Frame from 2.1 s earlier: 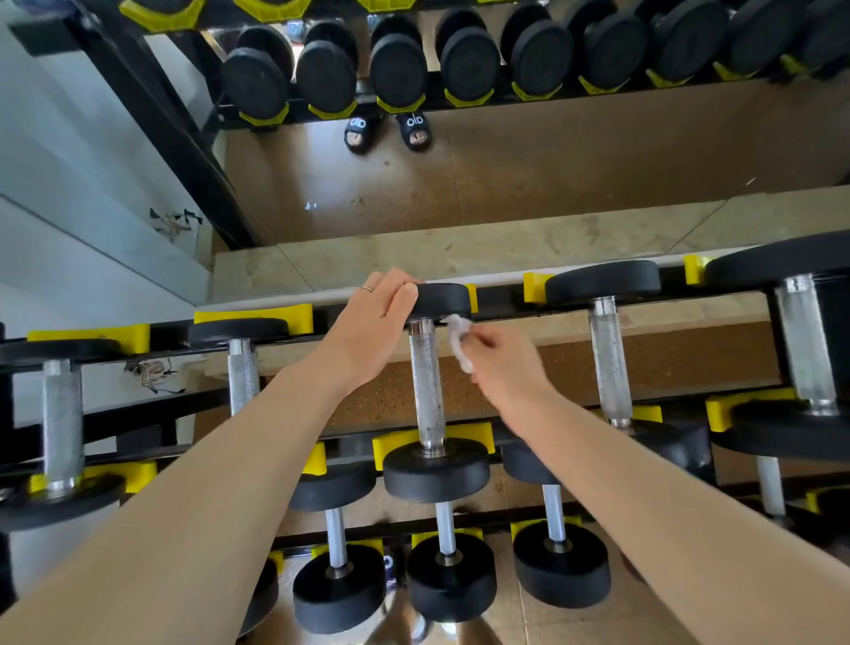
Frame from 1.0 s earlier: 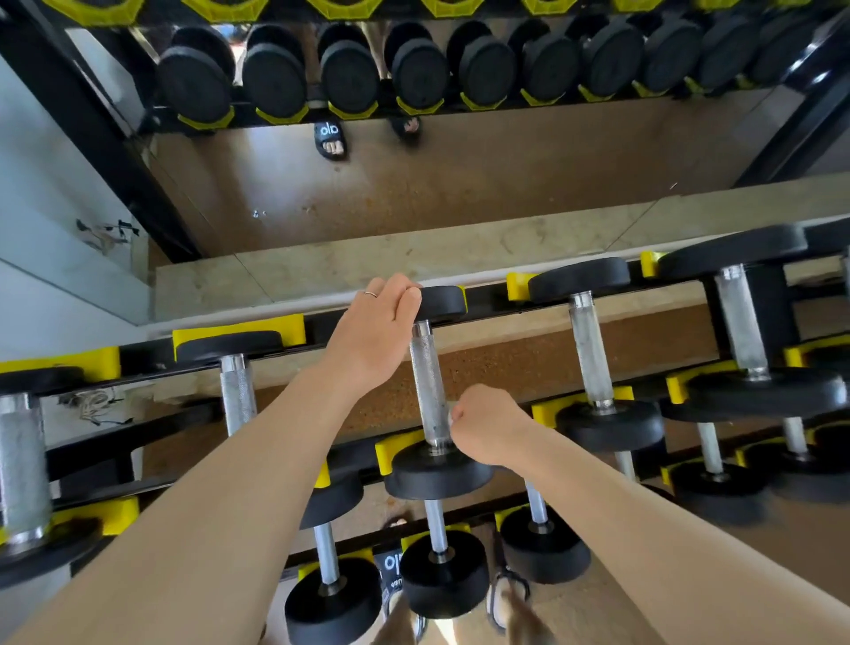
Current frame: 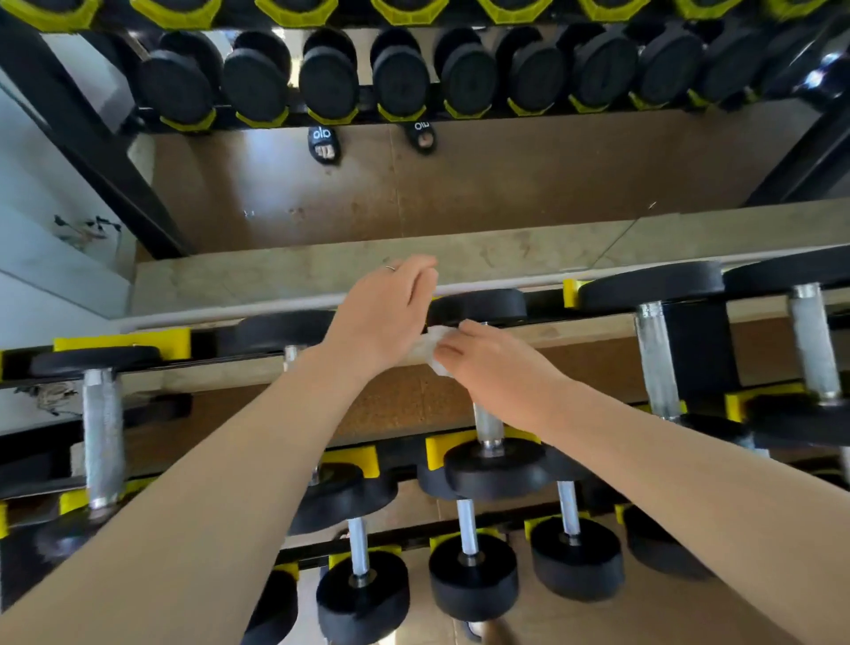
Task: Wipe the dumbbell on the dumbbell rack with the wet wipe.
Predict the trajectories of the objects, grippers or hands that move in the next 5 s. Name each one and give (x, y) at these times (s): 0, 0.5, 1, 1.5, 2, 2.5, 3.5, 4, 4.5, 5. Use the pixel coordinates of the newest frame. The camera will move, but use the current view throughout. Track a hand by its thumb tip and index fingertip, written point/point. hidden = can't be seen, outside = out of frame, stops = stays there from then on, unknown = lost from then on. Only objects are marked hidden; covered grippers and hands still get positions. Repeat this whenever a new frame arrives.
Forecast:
white wet wipe: (432, 348) (483, 351) (492, 344) (466, 371) (494, 406) (480, 405) (476, 407) (455, 392) (495, 367) (490, 356)
left hand: (426, 269)/(433, 257) (478, 284)/(476, 312) (477, 282)/(480, 313) (475, 284)/(468, 315) stops
right hand: (463, 366)/(439, 354) (518, 374)/(490, 347) (504, 344)/(490, 350) (490, 414)/(461, 385) (505, 403)/(491, 400) (512, 423)/(475, 411) (510, 438)/(479, 421) (477, 393)/(463, 383) (498, 374)/(489, 380) (491, 368)/(490, 356)

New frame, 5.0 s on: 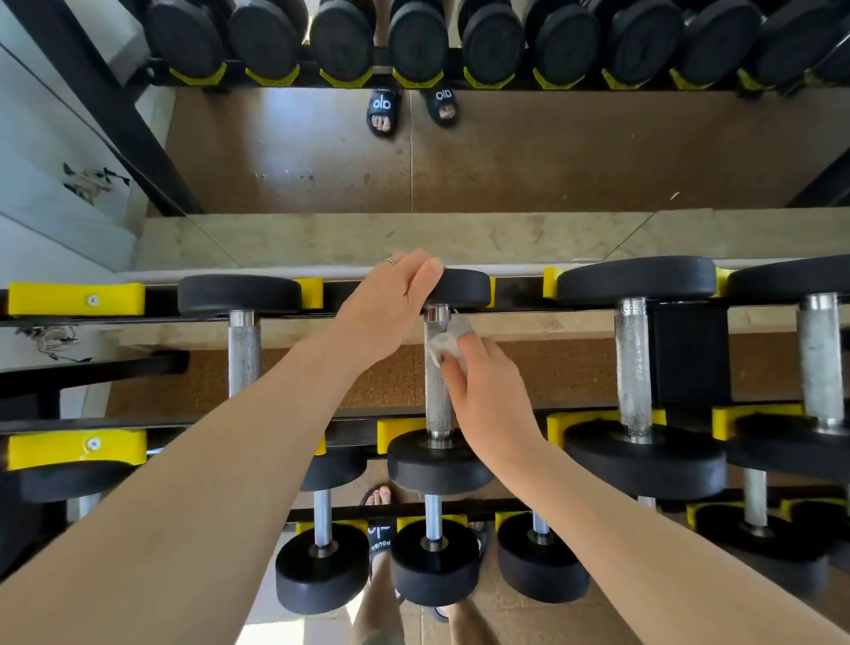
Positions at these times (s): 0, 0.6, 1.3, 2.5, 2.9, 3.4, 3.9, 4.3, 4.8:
white wet wipe: (448, 340) (465, 365) (500, 349) (403, 409) (466, 350) (501, 319) (398, 391) (468, 419) (501, 346)
left hand: (434, 259)/(430, 290) (434, 259)/(428, 292) (434, 258)/(426, 291) (434, 257)/(429, 287) (435, 257)/(425, 290) (436, 259)/(425, 293) (435, 256)/(425, 289) (435, 256)/(429, 290) (430, 278)/(428, 269)
right hand: (446, 353)/(450, 341) (466, 367)/(457, 353) (508, 351)/(494, 350) (422, 409)/(417, 428) (481, 340)/(471, 354) (512, 326)/(499, 318) (423, 393)/(405, 394) (480, 425)/(473, 442) (527, 343)/(503, 331)

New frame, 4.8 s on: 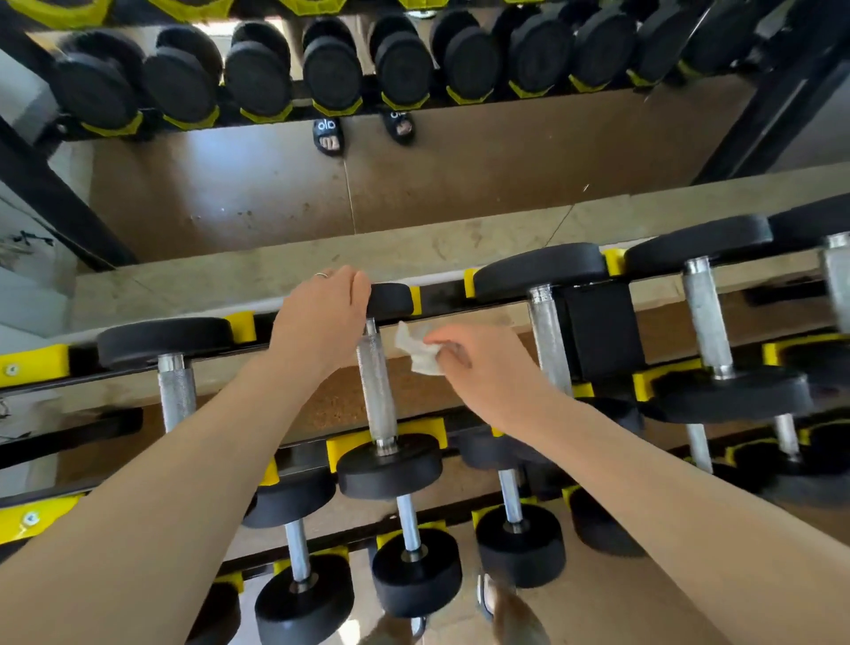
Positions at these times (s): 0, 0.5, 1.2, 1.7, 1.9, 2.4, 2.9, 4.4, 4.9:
white wet wipe: (420, 350) (515, 323) (556, 310) (525, 307) (543, 309) (570, 301) (585, 313) (539, 401) (574, 407)
left hand: (350, 298)/(349, 289) (536, 240)/(539, 275) (534, 234)/(527, 278) (532, 236)/(527, 274) (532, 235)/(526, 275) (536, 233)/(527, 277) (536, 233)/(529, 278) (536, 231)/(528, 276) (533, 232)/(522, 276)
right hand: (440, 343)/(421, 336) (553, 334)/(527, 305) (550, 300)/(540, 305) (531, 337)/(519, 325) (556, 345)/(540, 324) (573, 311)/(552, 305) (593, 323)/(572, 309) (572, 400)/(547, 419) (576, 396)/(593, 402)

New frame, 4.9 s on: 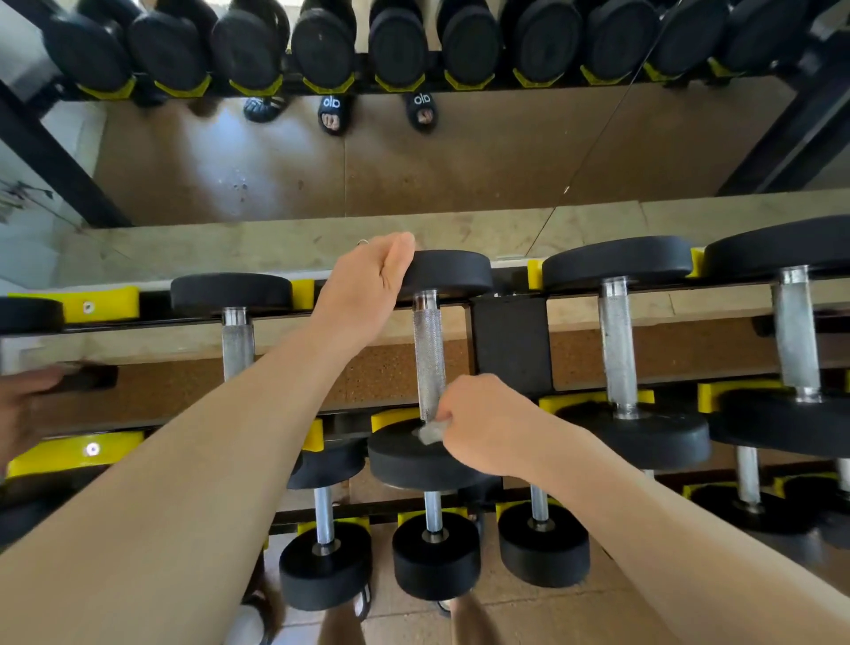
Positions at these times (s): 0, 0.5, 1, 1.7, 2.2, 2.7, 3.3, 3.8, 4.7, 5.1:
white wet wipe: (433, 430) (451, 399) (392, 425) (554, 311) (621, 292) (639, 295) (650, 298) (625, 313) (659, 368) (648, 409)
left hand: (403, 233)/(391, 280) (405, 233)/(396, 282) (404, 235)/(393, 280) (518, 209)/(520, 197) (621, 237)/(617, 249) (640, 214)/(625, 262) (631, 213)/(614, 261) (624, 211)/(596, 255) (629, 210)/(603, 256) (631, 212)/(601, 263)
right hand: (440, 418)/(452, 427) (471, 398)/(454, 408) (415, 415)/(400, 415) (584, 351)/(553, 313) (632, 342)/(618, 301) (650, 295)/(631, 301) (655, 297)/(638, 296) (634, 305)/(619, 294) (670, 366)/(649, 379) (661, 399)/(689, 428)

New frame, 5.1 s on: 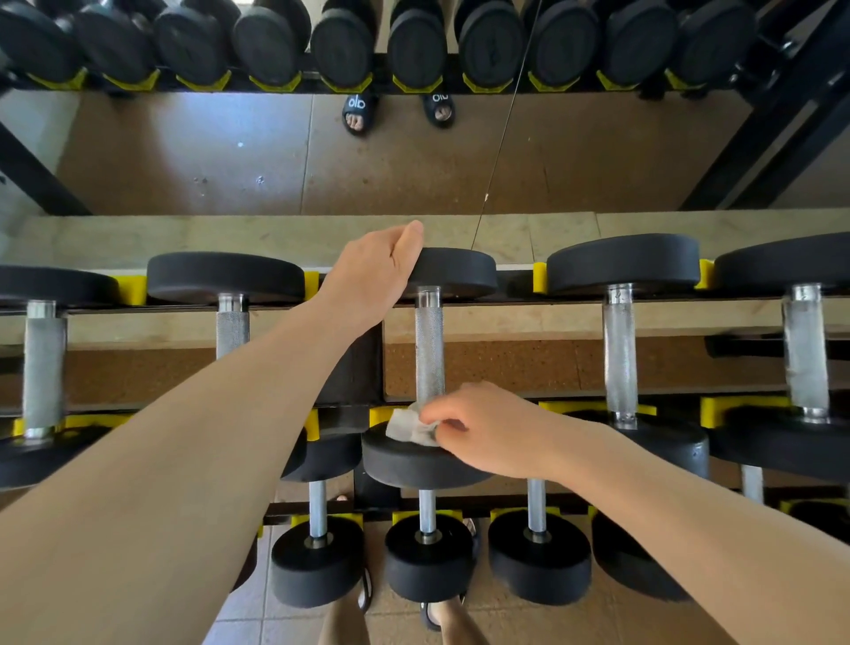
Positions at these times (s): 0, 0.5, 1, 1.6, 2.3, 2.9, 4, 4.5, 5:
white wet wipe: (410, 426) (447, 417) (459, 319) (451, 430) (439, 395) (434, 419) (587, 318) (642, 319) (637, 305)
left hand: (418, 222)/(405, 272) (417, 222)/(409, 269) (416, 223)/(409, 272) (417, 222)/(410, 271) (416, 222)/(404, 271) (415, 225)/(408, 269) (626, 224)/(620, 259) (623, 218)/(617, 262) (621, 218)/(618, 259)
right hand: (438, 416)/(437, 448) (455, 415)/(451, 428) (457, 307)/(448, 316) (459, 429)/(461, 450) (440, 404)/(432, 397) (449, 408)/(439, 421) (630, 350)/(605, 310) (638, 310)/(630, 306) (641, 311)/(624, 304)

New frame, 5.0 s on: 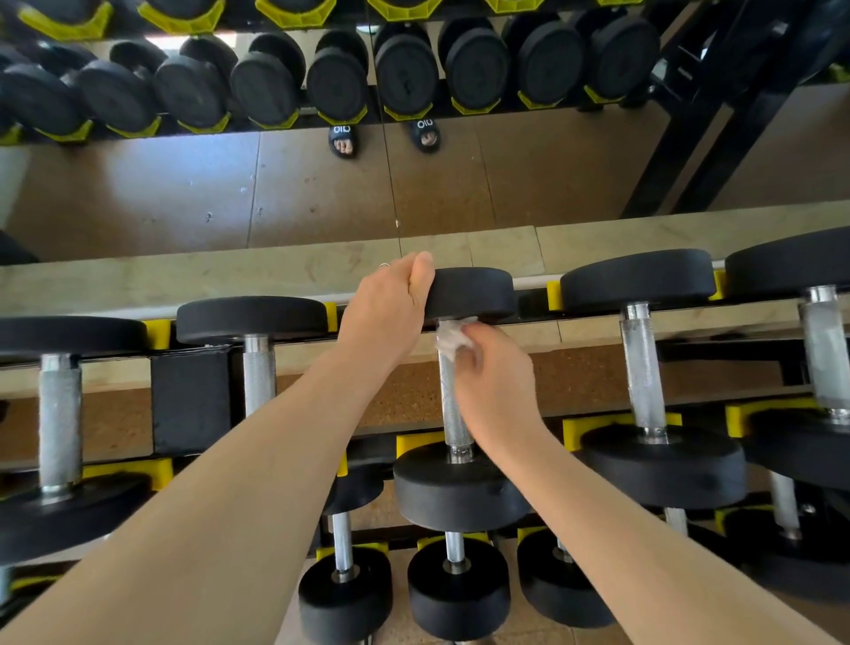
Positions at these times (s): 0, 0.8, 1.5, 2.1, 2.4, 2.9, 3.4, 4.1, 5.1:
white wet wipe: (454, 336) (472, 379) (449, 444) (481, 433) (442, 449) (537, 408) (511, 445) (505, 414) (423, 414)
right hand: (457, 343)/(444, 336) (478, 375)/(469, 385) (462, 450)/(465, 477) (488, 443)/(480, 458) (463, 454)/(443, 467) (529, 406)/(521, 411) (511, 432)/(527, 451) (499, 411)/(506, 404) (432, 416)/(421, 403)

